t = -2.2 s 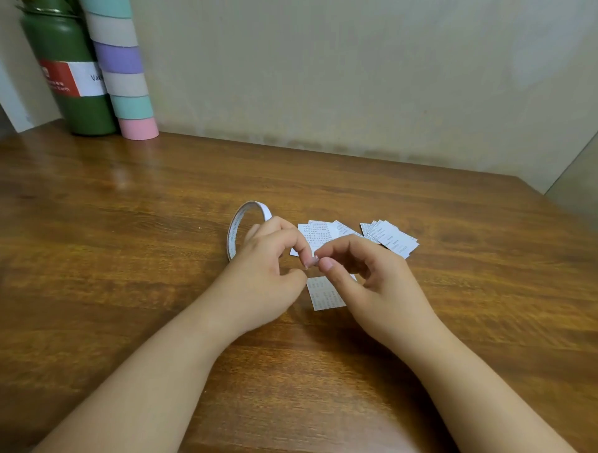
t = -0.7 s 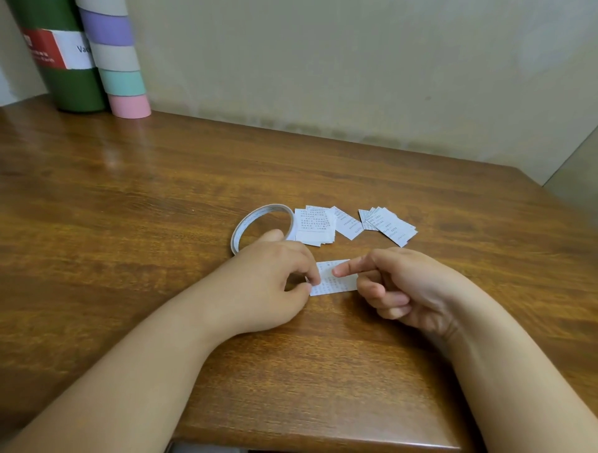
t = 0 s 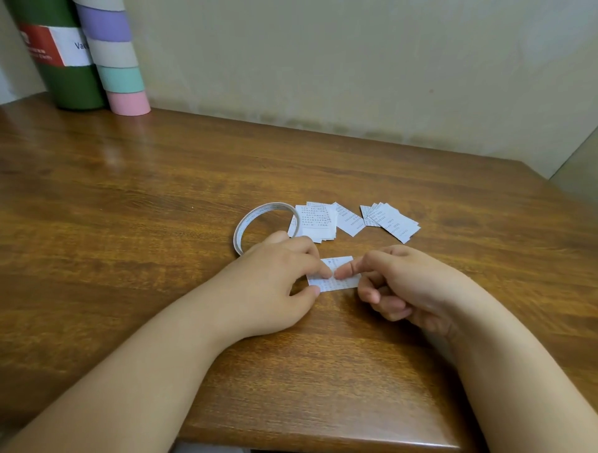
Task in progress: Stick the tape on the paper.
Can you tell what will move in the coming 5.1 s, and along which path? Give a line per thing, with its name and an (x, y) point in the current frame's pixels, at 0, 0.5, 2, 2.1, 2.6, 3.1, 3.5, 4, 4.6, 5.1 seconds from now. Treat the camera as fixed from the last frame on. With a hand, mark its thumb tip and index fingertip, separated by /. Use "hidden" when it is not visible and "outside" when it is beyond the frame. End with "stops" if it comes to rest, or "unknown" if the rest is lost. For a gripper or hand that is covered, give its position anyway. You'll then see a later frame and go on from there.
white tape roll: (266, 230) (270, 231) (248, 235) (249, 235) (247, 233) (246, 233) (246, 233) (247, 233) (246, 234) (243, 232)
printed paper slip with blank margin: (312, 222) (312, 222) (312, 222) (312, 222) (314, 222) (312, 219) (320, 219) (342, 240) (331, 267) (328, 268)
left hand: (325, 282)/(344, 268) (331, 277)/(344, 266) (313, 301)/(330, 269) (313, 300)/(327, 268) (310, 297)/(325, 273) (309, 299)/(325, 272) (309, 301)/(326, 274) (310, 304)/(326, 278) (305, 303)/(320, 281) (303, 299)/(314, 284)
right hand: (357, 266)/(334, 280) (372, 257)/(351, 268) (323, 221)/(319, 200) (311, 224)/(308, 202) (313, 230)/(300, 207) (311, 221)/(313, 220) (318, 211)/(312, 210) (355, 231)/(364, 242) (346, 247)/(353, 264) (346, 249)/(354, 267)

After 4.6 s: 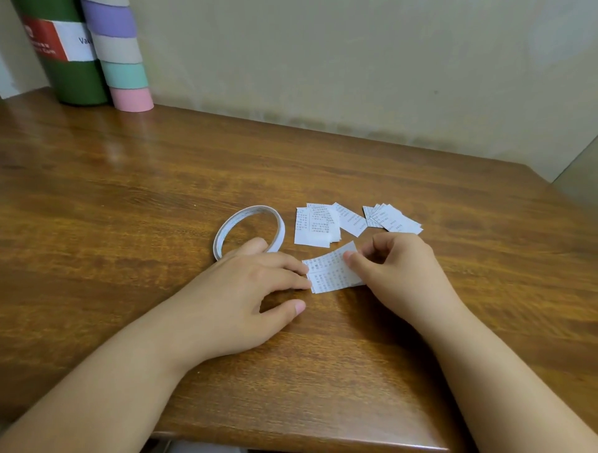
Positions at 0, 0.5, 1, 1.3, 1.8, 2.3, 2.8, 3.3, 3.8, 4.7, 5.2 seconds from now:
white tape roll: (249, 234) (246, 231) (246, 232) (247, 232) (248, 234) (248, 235) (248, 235) (247, 235) (233, 217) (260, 198) (258, 201)
printed paper slip with blank margin: (334, 268) (331, 269) (331, 269) (331, 270) (334, 268) (334, 271) (334, 271) (333, 271) (334, 242) (326, 200) (324, 204)
left hand: (308, 303)/(323, 281) (306, 299)/(316, 285) (306, 301)/(317, 286) (307, 301)/(321, 280) (309, 301)/(325, 281) (310, 303)/(324, 281) (310, 305)/(325, 281) (310, 305)/(325, 280) (297, 260)/(301, 257) (302, 189)/(305, 203) (300, 197)/(300, 207)
right hand: (348, 248)/(356, 265) (348, 250)/(357, 268) (347, 249)/(354, 266) (347, 248)/(353, 267) (345, 252)/(360, 266) (349, 259)/(358, 268) (347, 261)/(359, 268) (346, 267)/(358, 267) (349, 241)/(362, 247) (348, 198)/(357, 207) (347, 197)/(356, 213)

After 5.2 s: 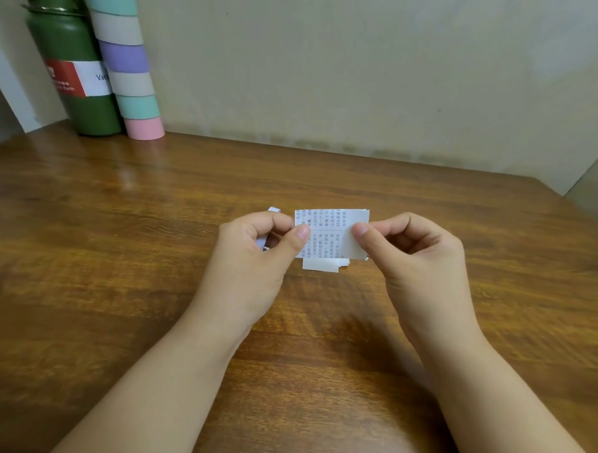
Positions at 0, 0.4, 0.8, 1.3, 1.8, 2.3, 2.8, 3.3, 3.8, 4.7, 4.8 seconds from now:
white tape roll: (265, 232) (266, 232) (274, 235) (245, 250) (242, 253) (243, 254) (243, 254) (243, 255) (238, 253) (246, 247) (250, 246)
printed paper slip with blank margin: (331, 234) (332, 233) (340, 240) (337, 297) (336, 304) (338, 303) (337, 303) (337, 305) (339, 297) (351, 285) (388, 243)
left hand: (307, 226)/(307, 236) (308, 225)/(311, 235) (315, 233)/(315, 247) (326, 285)/(315, 294) (326, 290)/(315, 292) (325, 290)/(315, 293) (325, 289)/(316, 292) (325, 290)/(316, 293) (312, 274)/(313, 287) (313, 270)/(313, 276) (298, 255)/(314, 257)
right hand: (354, 226)/(364, 242) (357, 224)/(366, 238) (326, 237)/(327, 251) (340, 276)/(362, 295) (334, 285)/(354, 291) (325, 290)/(354, 294) (323, 292)/(351, 293) (329, 287)/(353, 292) (350, 273)/(362, 290) (363, 268)/(375, 282) (406, 240)/(409, 257)

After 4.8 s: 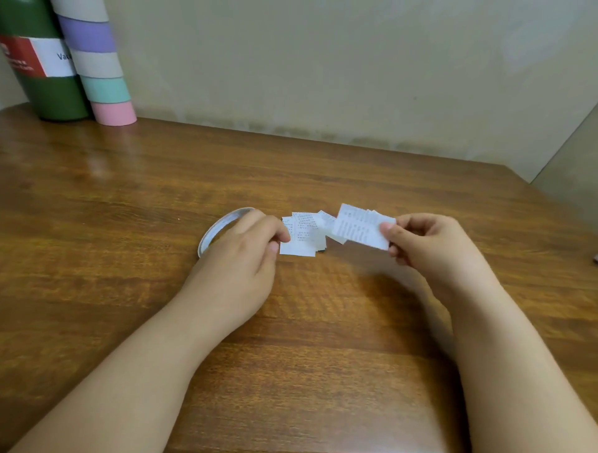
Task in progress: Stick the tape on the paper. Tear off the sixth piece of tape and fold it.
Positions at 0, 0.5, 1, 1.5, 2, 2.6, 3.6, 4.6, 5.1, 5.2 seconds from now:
white tape roll: (225, 231) (264, 229) (298, 227) (275, 213) (279, 215) (282, 220) (266, 241) (251, 221) (255, 232) (254, 232)
printed paper slip with blank margin: (363, 227) (369, 227) (375, 227) (384, 227) stops
small piece of white-backed tape: hidden hidden hidden hidden hidden hidden (295, 236) (294, 182) (283, 201) (282, 204)
left hand: (274, 239)/(290, 240) (263, 238)/(277, 217) (297, 238)/(308, 215) (301, 236)/(313, 236) (297, 227)/(311, 234) (295, 230)/(305, 240) (296, 235)/(298, 246) (278, 222)/(310, 192) (281, 210)/(300, 205) (280, 212)/(297, 209)
right hand: (381, 223)/(383, 239) (371, 217)/(376, 192) (324, 221)/(318, 203) (308, 219)/(304, 203) (306, 226)/(310, 217) (303, 226)/(302, 219) (292, 237)/(296, 245) (320, 228)/(290, 183) (318, 236)/(279, 198) (318, 236)/(277, 203)

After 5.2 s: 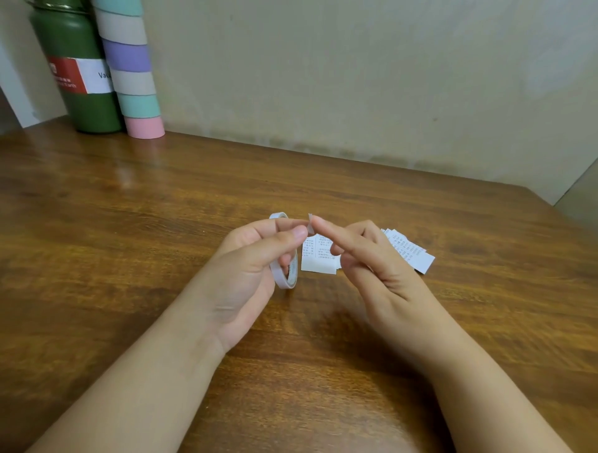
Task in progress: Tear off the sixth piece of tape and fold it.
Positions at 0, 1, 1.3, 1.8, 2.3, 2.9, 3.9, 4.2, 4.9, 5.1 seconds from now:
white tape roll: (283, 250) (276, 221) (290, 238) (301, 234) (296, 238) (303, 242) (300, 239) (305, 243) (301, 241) (300, 240)
small piece of white-backed tape: (310, 224) (333, 224) (346, 239) (350, 241) (350, 242) (349, 242) (349, 245) stops
left hand: (310, 232)/(325, 230) (321, 239)/(339, 231) (336, 252)/(358, 237) (327, 252)/(364, 240) (324, 254)/(358, 237) (330, 260)/(362, 242) (329, 252)/(357, 238) (331, 261)/(362, 245) (325, 257)/(357, 245) (323, 253)/(356, 246)
right hand: (343, 256)/(306, 223) (369, 237)/(363, 223) (352, 245)/(351, 244) (346, 245)/(346, 252) (348, 246)/(343, 250) (345, 249)/(344, 250) (347, 251)/(343, 257) stops

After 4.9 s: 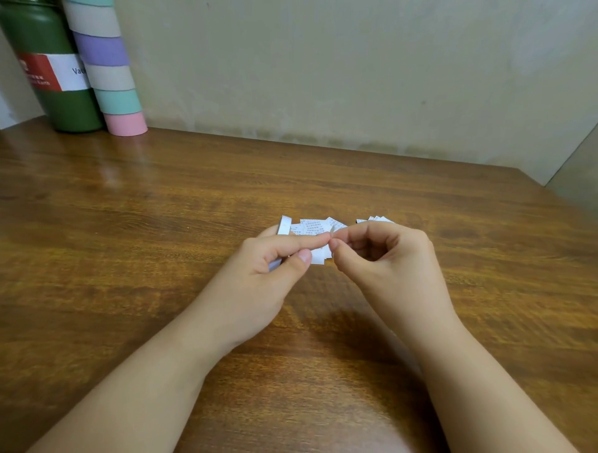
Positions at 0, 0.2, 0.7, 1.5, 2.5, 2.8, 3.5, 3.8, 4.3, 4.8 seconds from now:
left hand: (309, 247)/(339, 233) (306, 243)/(339, 234) (314, 251)/(347, 234) (319, 257)/(345, 233) (309, 243)/(337, 231) (305, 244)/(337, 229) (315, 247)/(341, 238) (317, 247)/(341, 236) (311, 252)/(339, 243) (309, 247)/(339, 238)

